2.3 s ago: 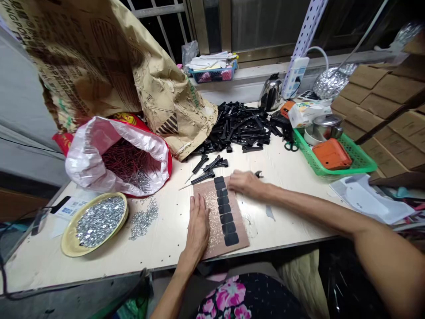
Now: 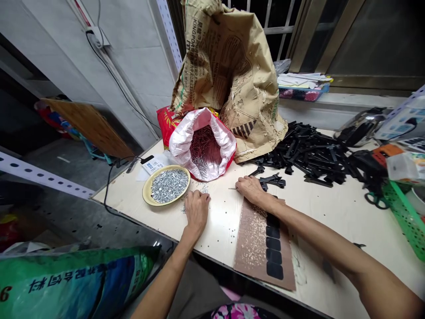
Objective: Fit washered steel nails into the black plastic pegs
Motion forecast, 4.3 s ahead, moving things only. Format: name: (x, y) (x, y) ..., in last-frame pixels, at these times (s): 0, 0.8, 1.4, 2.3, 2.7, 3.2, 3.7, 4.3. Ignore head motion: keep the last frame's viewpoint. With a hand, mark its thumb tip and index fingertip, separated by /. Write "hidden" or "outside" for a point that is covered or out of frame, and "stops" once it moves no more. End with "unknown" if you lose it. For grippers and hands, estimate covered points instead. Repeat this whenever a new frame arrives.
black plastic peg with nail: (256, 186) (252, 198) (264, 197) (279, 203) (289, 207) (325, 214) (320, 235) (328, 231)
left hand: (207, 197)/(208, 197) (218, 186)/(215, 187) (232, 188)/(231, 187) (248, 190)/(245, 188) (255, 192)/(250, 189) (254, 193)/(253, 188) (261, 218)/(260, 201) (261, 217)/(262, 202)
right hand: (239, 187)/(240, 190) (229, 192)/(225, 189) (241, 193)/(240, 192) (255, 197)/(252, 193) (261, 199)/(257, 195) (288, 204)/(283, 202) (290, 230)/(286, 232) (293, 228)/(290, 234)

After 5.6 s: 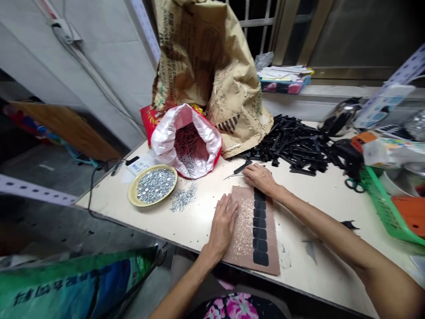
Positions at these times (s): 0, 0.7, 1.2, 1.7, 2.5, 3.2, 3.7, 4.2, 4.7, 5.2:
black plastic peg with nail: (256, 174) (259, 179) (249, 206) (258, 206) (267, 209) (269, 208) (271, 209) (275, 211) (283, 211) (295, 207)
left hand: (233, 211)/(236, 201) (194, 200)/(194, 201) (210, 194)/(208, 195) (222, 194)/(218, 191) (231, 197)/(229, 193) (237, 196)/(235, 192) (240, 197)/(238, 194) (244, 197)/(240, 193) (253, 200)/(248, 196) (245, 203)/(243, 193)
right hand: (245, 177)/(245, 176) (246, 182)/(240, 179) (229, 204)/(220, 197) (236, 202)/(227, 196) (242, 201)/(241, 201) (246, 201)/(245, 200) (249, 202)/(246, 200) (252, 203)/(249, 200) (261, 204)/(257, 202) (271, 198)/(269, 198)

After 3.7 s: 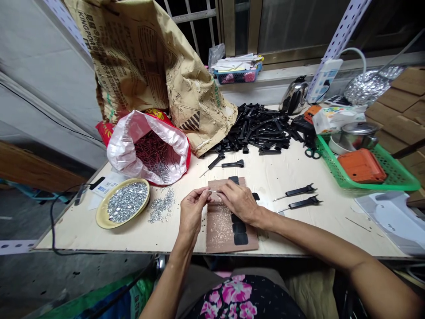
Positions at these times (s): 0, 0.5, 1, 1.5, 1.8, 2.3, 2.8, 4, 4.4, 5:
black plastic peg with nail: (241, 195) (243, 196) (250, 194) (262, 188) (260, 202) (261, 199) (262, 187) (295, 183) stops
black plastic peg with nail: (232, 164) (232, 164) (232, 164) (232, 164) (232, 164) (232, 164) (232, 164) (238, 166) (255, 169) (233, 197)
left hand: (210, 192)/(209, 189) (213, 191)/(212, 188) (222, 191)/(220, 189) (217, 196)/(217, 187) (223, 204)/(220, 190) (223, 204)/(220, 189) (223, 203)/(220, 189) (176, 211)/(178, 205) (189, 207)/(192, 205) (193, 199)/(197, 198)
right hand: (220, 194)/(218, 193) (222, 194)/(220, 192) (231, 193)/(229, 192) (242, 185)/(241, 186) (245, 201)/(246, 206) (248, 200)/(249, 207) (247, 196)/(248, 204) (224, 166)/(225, 167) (235, 170)/(233, 169) (209, 199)/(206, 197)

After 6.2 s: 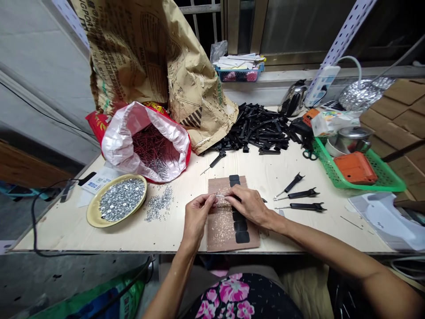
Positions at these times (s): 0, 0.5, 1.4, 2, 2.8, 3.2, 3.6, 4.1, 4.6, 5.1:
black plastic peg with nail: (248, 198) (264, 179) (264, 203) (263, 196) (289, 193) stops
black plastic peg with nail: (217, 159) (217, 159) (217, 159) (217, 159) (217, 159) (218, 163) (229, 163) (220, 192) (224, 194) (232, 195)
left hand: (216, 196)/(216, 196) (222, 200)/(219, 187) (227, 202)/(224, 188) (228, 202)/(223, 188) (223, 205)/(221, 190) (180, 208)/(181, 202) (171, 202)/(173, 200) (179, 196)/(179, 197) (186, 197)/(186, 197) (197, 196)/(196, 193)
right hand: (228, 198)/(225, 197) (244, 179)/(244, 181) (252, 201)/(253, 208) (249, 201)/(250, 204) (254, 182)/(254, 184) (208, 169)/(208, 169) (215, 164)/(212, 164) (201, 196)/(194, 194) (202, 199)/(196, 196) (211, 196)/(210, 196)

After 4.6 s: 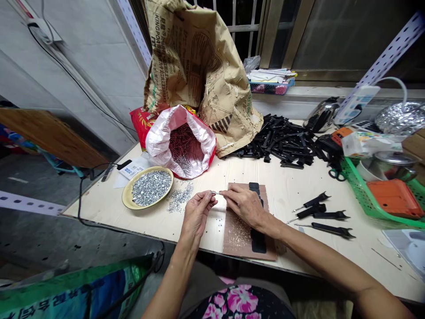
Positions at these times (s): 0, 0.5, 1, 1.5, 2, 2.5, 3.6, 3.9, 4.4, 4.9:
black plastic peg with nail: (246, 198) (255, 201) (261, 204) (267, 207) (286, 201) (290, 195) (306, 212) (323, 211) stops
bunch of black plastic pegs: hidden hidden hidden hidden hidden hidden hidden hidden (269, 157) (241, 183)
left hand: (213, 194)/(211, 194) (222, 195)/(220, 192) (231, 198)/(230, 197) (241, 199)/(238, 198) (244, 202)/(239, 190) (245, 211)/(244, 196) (245, 211)/(244, 195) (240, 211)/(241, 194) (242, 209)/(244, 192) (250, 187)/(248, 182)
right hand: (226, 198)/(220, 195) (235, 197)/(232, 198) (239, 201)/(239, 201) (246, 204)/(245, 202) (265, 194)/(262, 193) (270, 206)/(269, 211) (284, 215)/(282, 216) (286, 177)/(285, 179) (270, 164)/(270, 162) (294, 160)/(289, 163)

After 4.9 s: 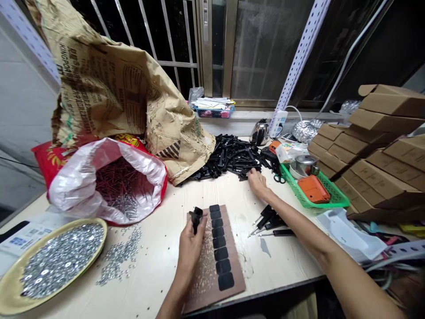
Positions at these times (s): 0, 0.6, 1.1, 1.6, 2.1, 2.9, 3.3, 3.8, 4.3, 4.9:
bunch of black plastic pegs: (196, 218) (200, 213) (192, 211) (191, 219) (188, 225) (171, 228) (176, 228) (127, 250) (129, 250) (151, 231)
left hand: (205, 220)/(205, 214) (208, 210)/(207, 205) (205, 213)/(201, 201) (203, 217)/(202, 207) (195, 219)/(197, 212) (187, 220)/(185, 216) (186, 223)/(185, 219) (144, 239)/(137, 235) (150, 242)/(143, 232) (167, 231)/(163, 222)
right hand: (245, 178)/(242, 181) (225, 177)/(225, 176) (220, 187)/(218, 187) (232, 173)/(231, 172) (210, 198)/(210, 196) (233, 168)/(233, 167) (196, 217)/(193, 217) unknown

